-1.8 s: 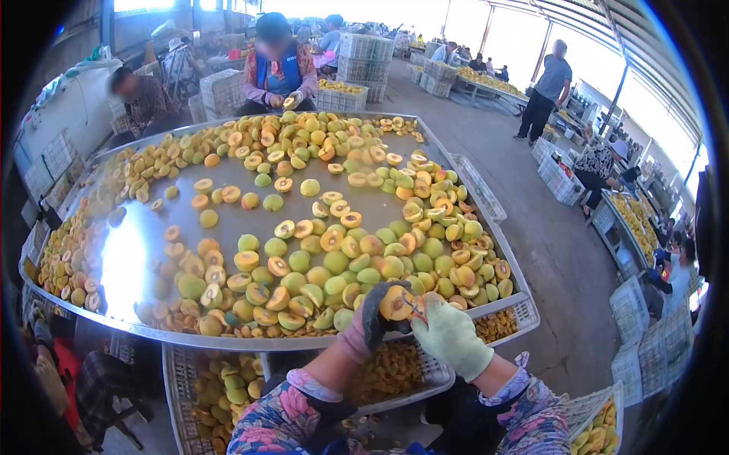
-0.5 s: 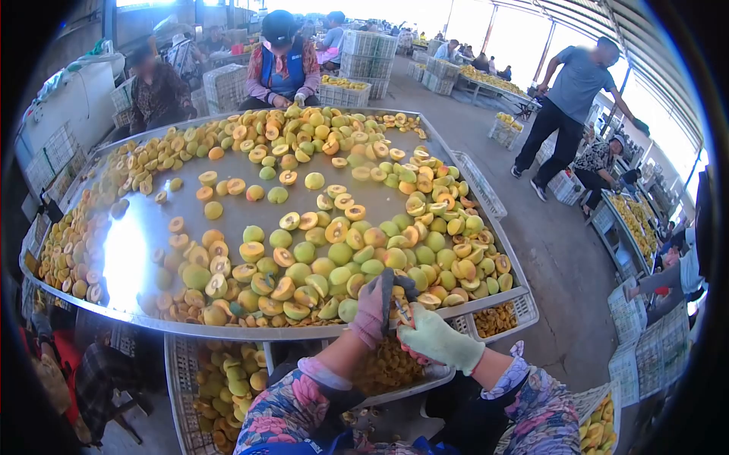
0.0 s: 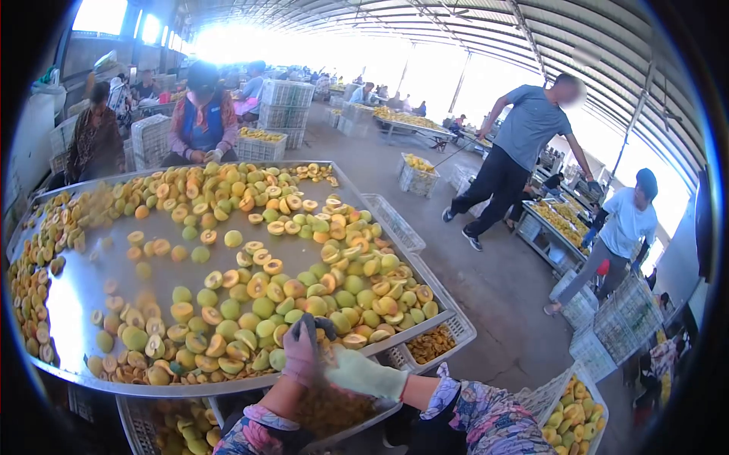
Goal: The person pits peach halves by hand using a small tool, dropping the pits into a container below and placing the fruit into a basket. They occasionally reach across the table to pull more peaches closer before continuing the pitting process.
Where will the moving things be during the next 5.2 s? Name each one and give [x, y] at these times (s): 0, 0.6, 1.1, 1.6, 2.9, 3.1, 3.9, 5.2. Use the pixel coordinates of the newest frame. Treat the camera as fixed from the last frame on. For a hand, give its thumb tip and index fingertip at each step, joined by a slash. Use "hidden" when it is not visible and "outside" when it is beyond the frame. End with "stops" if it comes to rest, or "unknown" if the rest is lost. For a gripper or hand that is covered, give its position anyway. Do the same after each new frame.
small pitting tool: [327, 356] [331, 357] [330, 360] [330, 360] [342, 387] [354, 395] [410, 338] [323, 347]
yellow peach half: [321, 339] [326, 341] [325, 345] [323, 340] [329, 387] [328, 388] hidden hidden
left hand: [305, 314]/[324, 324] [315, 315]/[333, 333] [313, 313]/[333, 332] [301, 311]/[334, 326] [338, 390]/[335, 376] [333, 389]/[330, 376] [213, 440]/[193, 425] [303, 322]/[334, 334]
right hand: [323, 372]/[327, 365] [327, 372]/[333, 373] [328, 377]/[332, 374] [322, 375]/[328, 377] [351, 398]/[356, 389] [364, 399]/[370, 393] [404, 354]/[411, 347] [381, 237]/[388, 237]

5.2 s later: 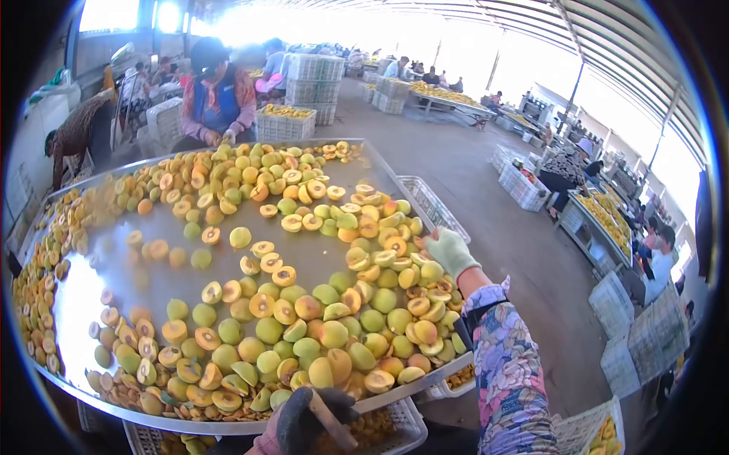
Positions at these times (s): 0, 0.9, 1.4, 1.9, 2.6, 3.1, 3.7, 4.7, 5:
small pitting tool: [330, 421] [304, 373] [309, 384] hidden hidden hidden hidden hidden hidden
left hand: [304, 389]/[348, 401] [308, 377]/[335, 393] [310, 384]/[334, 401] [294, 385]/[315, 403] [308, 377]/[325, 395] [310, 379]/[325, 395] [311, 384]/[324, 400] [313, 391]/[322, 407] [315, 399]/[323, 414]
right hand: [424, 241]/[432, 241] [378, 219]/[393, 212] [340, 274]/[342, 252] [332, 204]/[345, 196] [365, 231]/[365, 228] [383, 210]/[394, 207] [393, 211]/[401, 204] [393, 218]/[405, 209] [368, 223]/[371, 228]

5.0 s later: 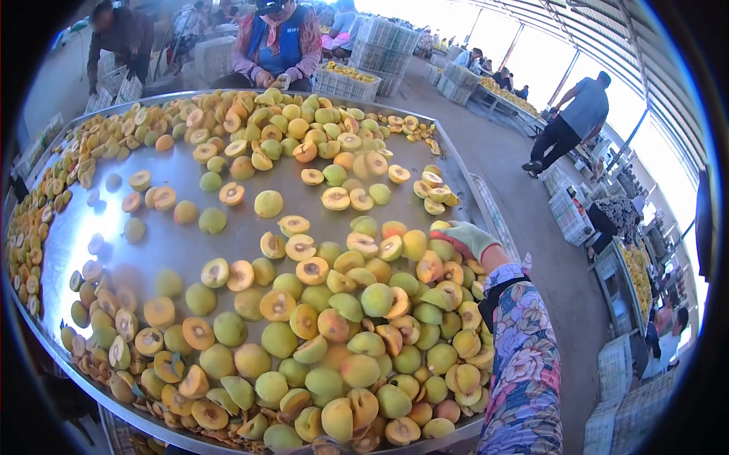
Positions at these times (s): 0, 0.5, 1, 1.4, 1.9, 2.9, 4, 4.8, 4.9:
small pitting tool: hidden outside outside outside [490, 444] outside outside outside outside
left hand: outside outside outside [470, 441]/[455, 404] [418, 236]/[407, 207] [391, 316]/[380, 278] outside outside/[382, 450] outside/[388, 454]
right hand: [435, 227]/[434, 231] [405, 283]/[405, 277] outside outside outside/[470, 442] outside outside outside outside

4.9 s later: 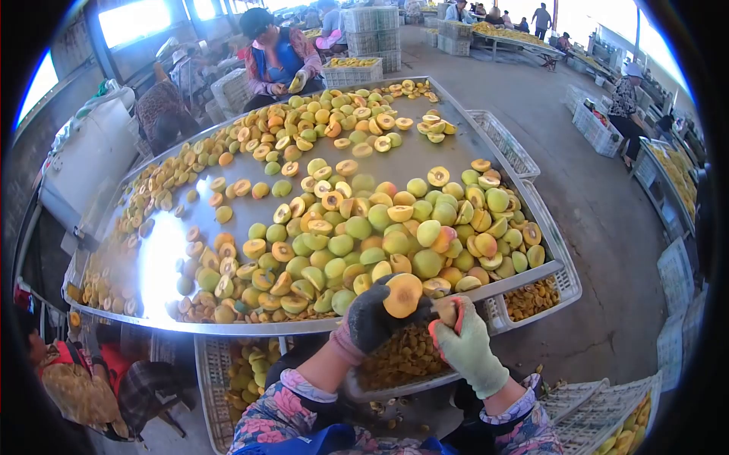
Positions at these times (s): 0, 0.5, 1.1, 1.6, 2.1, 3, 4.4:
small pitting tool: [443, 312] [446, 300] [414, 314] [410, 314] [408, 316] [409, 328] [440, 338]
yellow peach half: [402, 295] [424, 306] [382, 305] [393, 308] [399, 306] [402, 311] [358, 320]
left hand: [401, 306]/[412, 283] [409, 295]/[423, 284] [365, 281]/[394, 282] [379, 284]/[404, 289] [411, 301]/[409, 286] [411, 302]/[412, 296] [349, 305]/[358, 297]
right hand: [438, 324]/[438, 307] [433, 306]/[434, 305] [408, 328]/[414, 323] [409, 328]/[418, 317] [406, 333]/[415, 315] [405, 345]/[406, 332] [444, 350]/[451, 340]

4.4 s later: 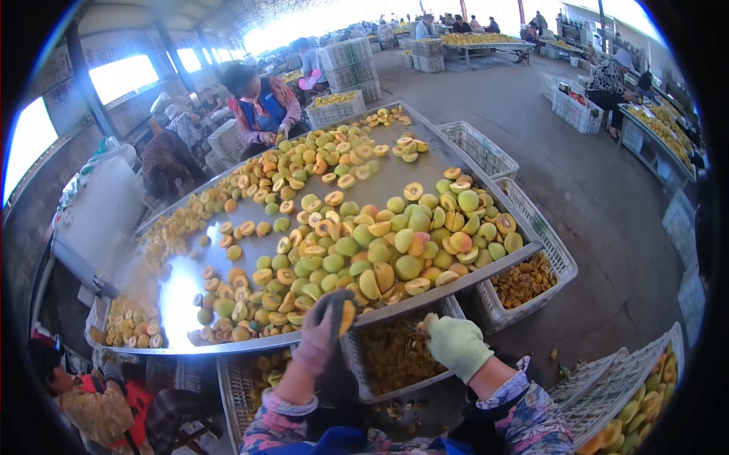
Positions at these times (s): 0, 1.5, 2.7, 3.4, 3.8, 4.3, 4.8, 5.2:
small pitting tool: [423, 326] [396, 301] [398, 312] [405, 295] [404, 299] [398, 308] [396, 314] [391, 320]
yellow peach half: hidden [378, 298] [383, 305] [388, 312] [385, 294] [387, 303] stops
left hand: [335, 303]/[343, 297] [365, 284]/[383, 279] [392, 301]/[382, 286] [375, 275]/[402, 284] [371, 283]/[390, 275] [391, 301]/[391, 288] [398, 307]/[393, 292] [389, 298]/[392, 293]
right hand: [428, 337]/[434, 327] [390, 314]/[398, 314] [396, 327]/[405, 314] [399, 302]/[400, 305] [393, 306]/[396, 308] [398, 320]/[405, 310] [395, 326]/[402, 314] [391, 331]/[396, 318]

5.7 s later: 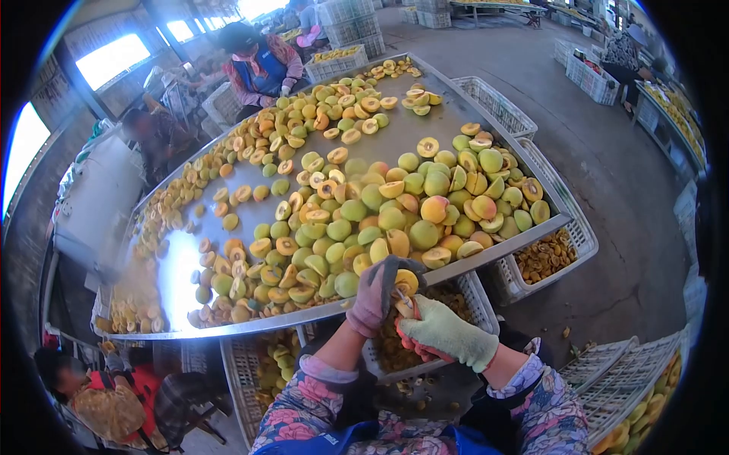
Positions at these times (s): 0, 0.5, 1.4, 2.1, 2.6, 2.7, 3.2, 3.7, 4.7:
small pitting tool: [403, 304] [406, 323] [414, 314] [442, 311] [461, 277] [468, 278] [427, 289] [410, 285] [426, 269]
yellow peach half: [404, 283] [397, 277] [398, 301] hidden hidden hidden hidden hidden hidden
red-blushed peach half: [434, 208] [434, 208] [434, 208] [434, 208] [441, 208] [439, 207] [394, 281] [389, 277] [401, 287]
left hand: [405, 275]/[414, 265] [391, 256]/[410, 260] [370, 264]/[408, 275] [281, 342]/[258, 327] [453, 226]/[437, 195] [449, 224]/[437, 192] [387, 280]/[400, 259] [384, 266]/[396, 255] [393, 267]/[411, 261]
right hand: [397, 324]/[401, 326] [415, 335]/[418, 321] [421, 323]/[428, 311] [450, 323]/[457, 314] [459, 290]/[466, 281] [463, 285]/[470, 277] [419, 304]/[422, 301] [409, 301]/[418, 294] [417, 281]/[417, 283]

